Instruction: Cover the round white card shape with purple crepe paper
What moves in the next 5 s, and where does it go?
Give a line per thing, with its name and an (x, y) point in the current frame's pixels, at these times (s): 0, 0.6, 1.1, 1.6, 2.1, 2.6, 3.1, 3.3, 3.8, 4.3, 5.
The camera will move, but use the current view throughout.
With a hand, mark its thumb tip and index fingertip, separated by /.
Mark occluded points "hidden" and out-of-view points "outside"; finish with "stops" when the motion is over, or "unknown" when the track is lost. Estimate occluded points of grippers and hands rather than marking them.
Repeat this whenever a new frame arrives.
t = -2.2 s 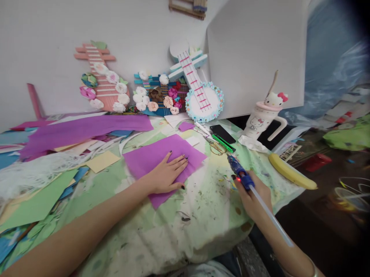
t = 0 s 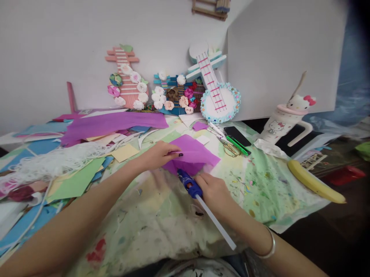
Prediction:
purple crepe paper glued to white card shape: (190, 155) (187, 155) (189, 155) (175, 166) stops
blue hot glue gun: (190, 185) (201, 182) (211, 183) (246, 189) (259, 180) (256, 174) (260, 179) stops
left hand: (182, 155)/(179, 160) (182, 159)/(183, 163) (176, 166)/(184, 163) (186, 172)/(195, 159) (188, 208)/(197, 180) (173, 192)/(189, 186) (172, 196)/(187, 191) stops
right hand: (194, 191)/(195, 187) (203, 186)/(206, 186) (214, 189)/(216, 186) (246, 194)/(248, 192) (258, 188)/(264, 187) (253, 179)/(255, 177) (173, 170)/(170, 155) (173, 171)/(169, 156) (178, 159)/(174, 148) (164, 164)/(165, 151) (174, 160)/(173, 148)

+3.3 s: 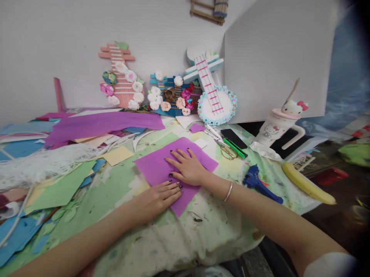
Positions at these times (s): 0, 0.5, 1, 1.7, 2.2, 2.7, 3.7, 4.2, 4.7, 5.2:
purple crepe paper glued to white card shape: (172, 168) (172, 168) (172, 168) (172, 168) (172, 168) (172, 168) (180, 162) (162, 136) (169, 156) (175, 180)
left hand: (169, 202)/(184, 196) (169, 202)/(185, 196) (169, 203)/(184, 196) (169, 202)/(184, 197) (168, 203)/(184, 197) (167, 203)/(184, 197) (163, 166)/(173, 161) (147, 114)/(144, 114) (149, 146)/(151, 146) (153, 160)/(153, 157)
right hand: (171, 175)/(166, 159) (176, 162)/(172, 151) (161, 168)/(161, 154) (171, 163)/(170, 150) (173, 160)/(172, 149) (179, 157)/(177, 147) (207, 148)/(196, 142) (188, 154)/(186, 145) (181, 177)/(181, 170) (187, 206)/(184, 189)

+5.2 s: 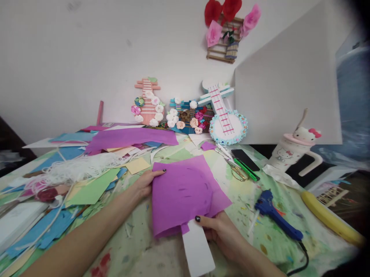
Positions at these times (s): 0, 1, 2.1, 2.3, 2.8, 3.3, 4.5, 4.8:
purple crepe paper glued to white card shape: (186, 194) (183, 214) (179, 211) (173, 203) (173, 199) (177, 206) (175, 175) (175, 169)
left hand: (167, 172)/(167, 170) (172, 174)/(171, 173) (168, 176)/(168, 170) (161, 169)/(162, 165) (162, 173)/(162, 166) (168, 175)/(166, 171) (154, 166)/(154, 161) (152, 164)/(152, 158)
right hand: (197, 220)/(194, 204) (209, 176)/(211, 163) (202, 163)/(203, 158) (207, 163)/(207, 166) (203, 169)/(203, 162) (195, 180)/(195, 171) (195, 176)/(194, 171) (194, 176)/(193, 172)

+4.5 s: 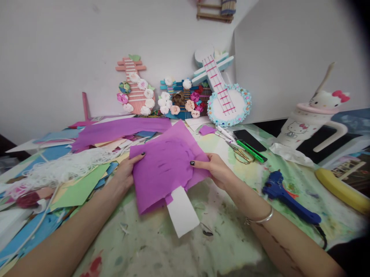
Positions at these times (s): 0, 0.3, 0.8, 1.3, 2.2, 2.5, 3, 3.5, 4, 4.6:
purple crepe paper glued to white card shape: (168, 165) (168, 159) (171, 147) (178, 156) (174, 158) (174, 159) (173, 160) (171, 158) stops
green utility knife: (251, 151) (251, 151) (251, 151) (251, 151) (251, 151) (251, 151) (251, 151) (236, 141) (140, 156) (169, 175)
left hand: (146, 157)/(145, 152) (143, 155)/(142, 149) (138, 148)/(136, 143) (124, 150)/(119, 148) (147, 164)/(142, 158) (153, 171)/(150, 164) (177, 186)/(182, 178) (177, 187)/(187, 183) (179, 186)/(184, 185) (185, 181)/(185, 183)
right hand: (191, 164)/(190, 158) (189, 164)/(189, 159) (191, 161)/(193, 148) (198, 169)/(187, 162) (190, 181)/(186, 183) (191, 176)/(190, 177) (246, 149)/(248, 144) (247, 145)/(251, 148) (214, 170)/(214, 162) (205, 180)/(207, 184)

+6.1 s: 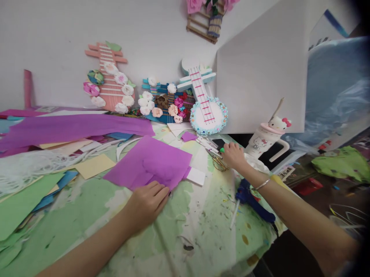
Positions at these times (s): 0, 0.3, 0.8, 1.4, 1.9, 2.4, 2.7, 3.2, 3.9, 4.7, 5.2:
purple crepe paper glued to white card shape: (151, 165) (151, 166) (150, 167) (150, 166) (149, 167) (145, 171) (144, 171) (143, 172) (143, 175) (139, 176) (137, 178)
green utility knife: (224, 151) (220, 159) stops
gold-handled scissors: (217, 160) (217, 161) (221, 163) (189, 188) (184, 191) (181, 195) (177, 193) (177, 195) (175, 198) (167, 198) (166, 199)
left hand: (168, 195)/(171, 194) (168, 197)/(171, 194) (168, 196)/(168, 198) (168, 201)/(167, 203) (166, 204)/(168, 203) (168, 208)/(169, 205) (167, 208)/(169, 202) (165, 213)/(167, 209) (167, 213)/(171, 204) (144, 205)/(149, 200) (144, 210)/(149, 203)
right hand: (222, 154)/(225, 151) (219, 164)/(223, 167) (213, 168)/(214, 166) (189, 186)/(188, 202) (185, 190)/(189, 204) (185, 191)/(189, 207) (183, 187)/(189, 207) (176, 194)/(189, 207) (173, 194)/(188, 206) (170, 191)/(178, 206) (169, 191)/(177, 205)

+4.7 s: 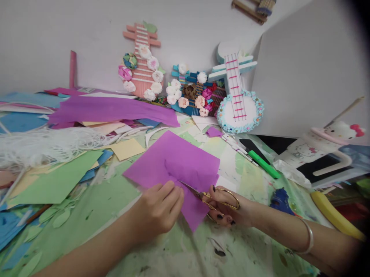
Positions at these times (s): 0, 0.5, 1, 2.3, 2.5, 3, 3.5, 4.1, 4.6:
purple crepe paper glued to white card shape: (175, 168) (174, 169) (171, 171) (168, 167) (170, 166) (168, 172) (171, 177) (184, 181) (185, 185)
gold-handled scissors: (207, 198) (204, 198) (204, 200) (203, 203) (201, 202) (196, 203) (199, 193) (207, 198) (203, 197)
left hand: (181, 200)/(184, 194) (181, 205)/(185, 198) (185, 210)/(188, 203) (175, 181)/(181, 184) (174, 175)/(180, 178) (186, 195)/(192, 197) (196, 221)/(201, 215) (190, 219)/(190, 215) (196, 229)/(199, 220)
right hand: (208, 190)/(212, 207) (206, 190)/(210, 206) (201, 198)/(209, 207) (202, 202)/(202, 194) (202, 201)/(202, 192) (201, 201)/(206, 201) (210, 205)/(196, 193) (214, 211)/(208, 196) (209, 214)/(204, 196)

